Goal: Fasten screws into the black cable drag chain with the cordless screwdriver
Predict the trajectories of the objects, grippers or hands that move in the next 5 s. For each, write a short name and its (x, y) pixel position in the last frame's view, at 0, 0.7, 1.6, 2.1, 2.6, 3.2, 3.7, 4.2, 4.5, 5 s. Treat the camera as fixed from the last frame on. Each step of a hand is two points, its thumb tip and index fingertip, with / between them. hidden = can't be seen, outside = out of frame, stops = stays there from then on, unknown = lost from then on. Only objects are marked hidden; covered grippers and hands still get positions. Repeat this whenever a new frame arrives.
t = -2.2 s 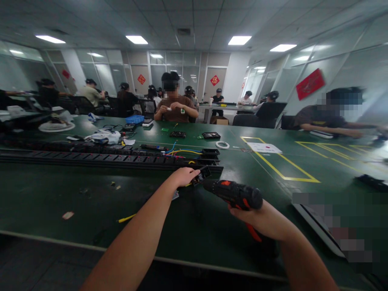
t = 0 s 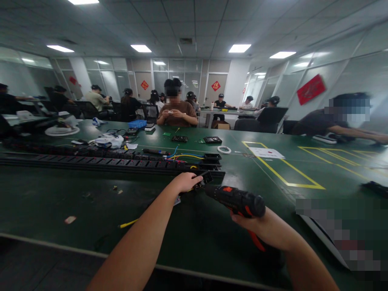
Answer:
right hand: (233, 216)/(233, 216) (233, 216)/(233, 216) (234, 217)/(230, 212) (233, 216)/(231, 215) (233, 216)/(233, 215) (233, 217)/(233, 217) (233, 216)/(232, 215) (235, 221)/(229, 217) (237, 221)/(233, 219) (244, 213)/(228, 213)

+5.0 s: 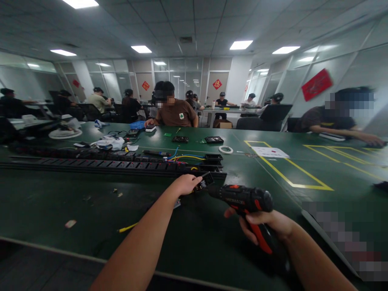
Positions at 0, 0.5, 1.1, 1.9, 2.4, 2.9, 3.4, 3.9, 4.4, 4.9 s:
right hand: (246, 218)/(230, 216) (245, 224)/(238, 221) stops

